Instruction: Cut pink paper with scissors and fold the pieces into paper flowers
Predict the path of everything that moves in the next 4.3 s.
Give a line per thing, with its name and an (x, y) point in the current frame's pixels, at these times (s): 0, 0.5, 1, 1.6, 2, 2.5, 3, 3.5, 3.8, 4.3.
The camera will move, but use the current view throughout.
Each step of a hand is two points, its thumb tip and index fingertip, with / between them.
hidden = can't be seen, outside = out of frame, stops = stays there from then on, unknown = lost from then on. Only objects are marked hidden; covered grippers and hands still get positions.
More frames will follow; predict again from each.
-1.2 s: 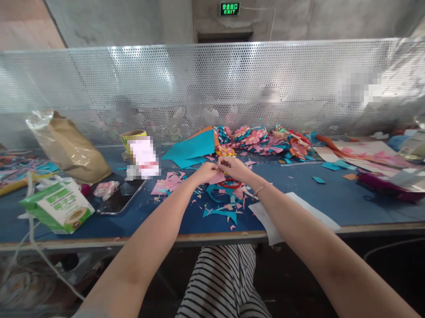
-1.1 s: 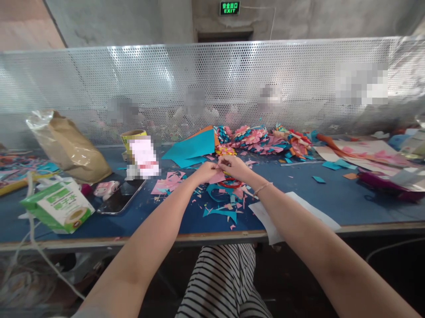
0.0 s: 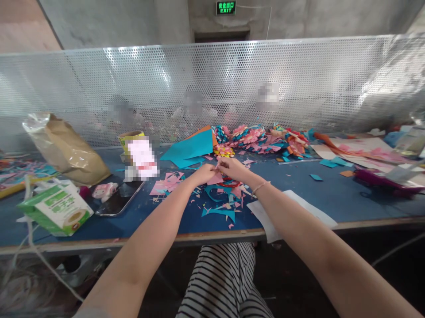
small pink paper piece: (216, 175) (218, 170) (218, 170) (217, 175) (217, 174) (217, 175) (218, 177) (218, 175) (218, 170) (217, 166)
left hand: (220, 171)/(215, 177) (218, 168)/(216, 172) (218, 168)/(215, 173) (219, 171)/(217, 177) (219, 171)/(220, 176) (219, 171)/(216, 177) (218, 175)/(220, 179) (217, 174)/(218, 178) (217, 169)/(218, 173) (214, 166)/(216, 168)

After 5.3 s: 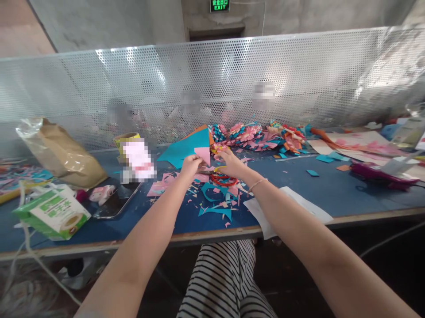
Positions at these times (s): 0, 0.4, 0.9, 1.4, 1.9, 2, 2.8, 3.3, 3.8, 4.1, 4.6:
small pink paper piece: (203, 155) (201, 156) (195, 150) (197, 148) (198, 148) (198, 148) (198, 148) (197, 147) (194, 146) (194, 146) (189, 141)
red-handled scissors: (220, 179) (217, 176) (222, 159) (215, 158) (214, 158) (214, 158) (214, 159) (214, 158) (216, 159) (216, 159) (213, 161)
left hand: (206, 158)/(202, 160) (204, 158)/(200, 159) (200, 150)/(194, 156) (203, 148)/(200, 154) (204, 149)/(200, 154) (204, 148)/(199, 154) (204, 148)/(201, 153) (204, 148)/(200, 153) (201, 150)/(196, 153) (199, 151)/(194, 154) (191, 147)/(190, 149)
right hand: (217, 168)/(215, 161) (216, 179)/(222, 173) (214, 160)/(219, 166) (210, 160)/(214, 167) (209, 160)/(215, 167) (209, 160)/(215, 167) (209, 161)/(214, 167) (208, 162)/(214, 168) (211, 160)/(215, 166) (210, 160)/(215, 166) (209, 165)/(215, 172)

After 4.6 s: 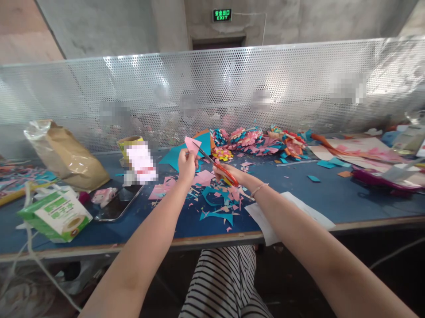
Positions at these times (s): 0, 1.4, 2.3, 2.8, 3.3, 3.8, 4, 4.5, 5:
small pink paper piece: (193, 145) (198, 148) (201, 149) (202, 149) (205, 150) (205, 151) (206, 151) (205, 153) (205, 155)
red-handled scissors: (216, 165) (217, 165) (216, 165) (216, 165) (216, 163) (215, 163) (216, 163) (217, 161) (219, 175)
left hand: (194, 151)/(193, 153) (197, 151)/(194, 159) (200, 152)/(196, 159) (201, 152)/(196, 160) (205, 155)/(199, 161) (204, 153)/(199, 161) (206, 155)/(202, 161) (205, 154)/(203, 158) (204, 158)/(204, 158)

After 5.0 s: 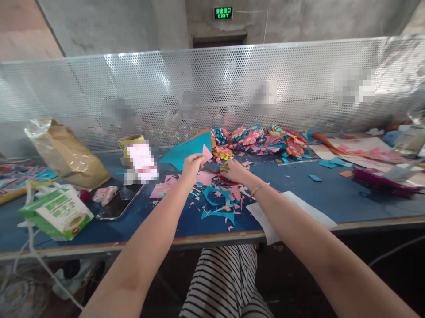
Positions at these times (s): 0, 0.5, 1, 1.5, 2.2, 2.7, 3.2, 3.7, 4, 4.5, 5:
small pink paper piece: (207, 154) (212, 159) (214, 163) (214, 164) (216, 165) (213, 169) (214, 170) stops
left hand: (205, 157)/(205, 156) (212, 161)/(208, 161) (217, 161)/(214, 164) (216, 162)/(213, 168) (209, 168)/(212, 166) (212, 167)/(213, 168) (213, 168)/(213, 169) (212, 171)/(215, 171) stops
right hand: (221, 173)/(223, 166) (218, 161)/(218, 164) (218, 160)/(223, 166) (217, 161)/(223, 167) (217, 167)/(223, 169) (215, 171)/(217, 174) (215, 173)/(214, 175) (216, 175)/(215, 177) stops

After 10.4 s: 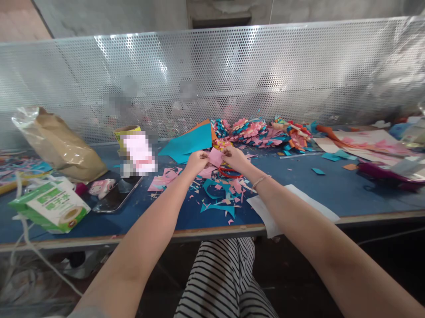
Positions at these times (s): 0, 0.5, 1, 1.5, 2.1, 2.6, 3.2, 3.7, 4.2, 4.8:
small pink paper piece: (216, 157) (211, 151) (215, 154) (216, 155) (215, 158) (215, 159) (215, 162) stops
left hand: (209, 161)/(210, 158) (213, 158)/(213, 151) (216, 161)/(218, 153) (209, 159)/(213, 153) (216, 157)/(213, 154) (215, 157)/(214, 155) (216, 159)/(214, 158) (221, 161)/(215, 162) (217, 160)/(214, 161) (215, 159)/(214, 160)
right hand: (223, 157)/(222, 156) (221, 155)/(219, 152) (222, 155)/(223, 154) (225, 154)/(217, 152) (217, 154)/(218, 154) (216, 157)/(217, 157) (217, 160)/(216, 161) (219, 165)/(216, 166) (217, 163)/(216, 165) (218, 161)/(217, 163)

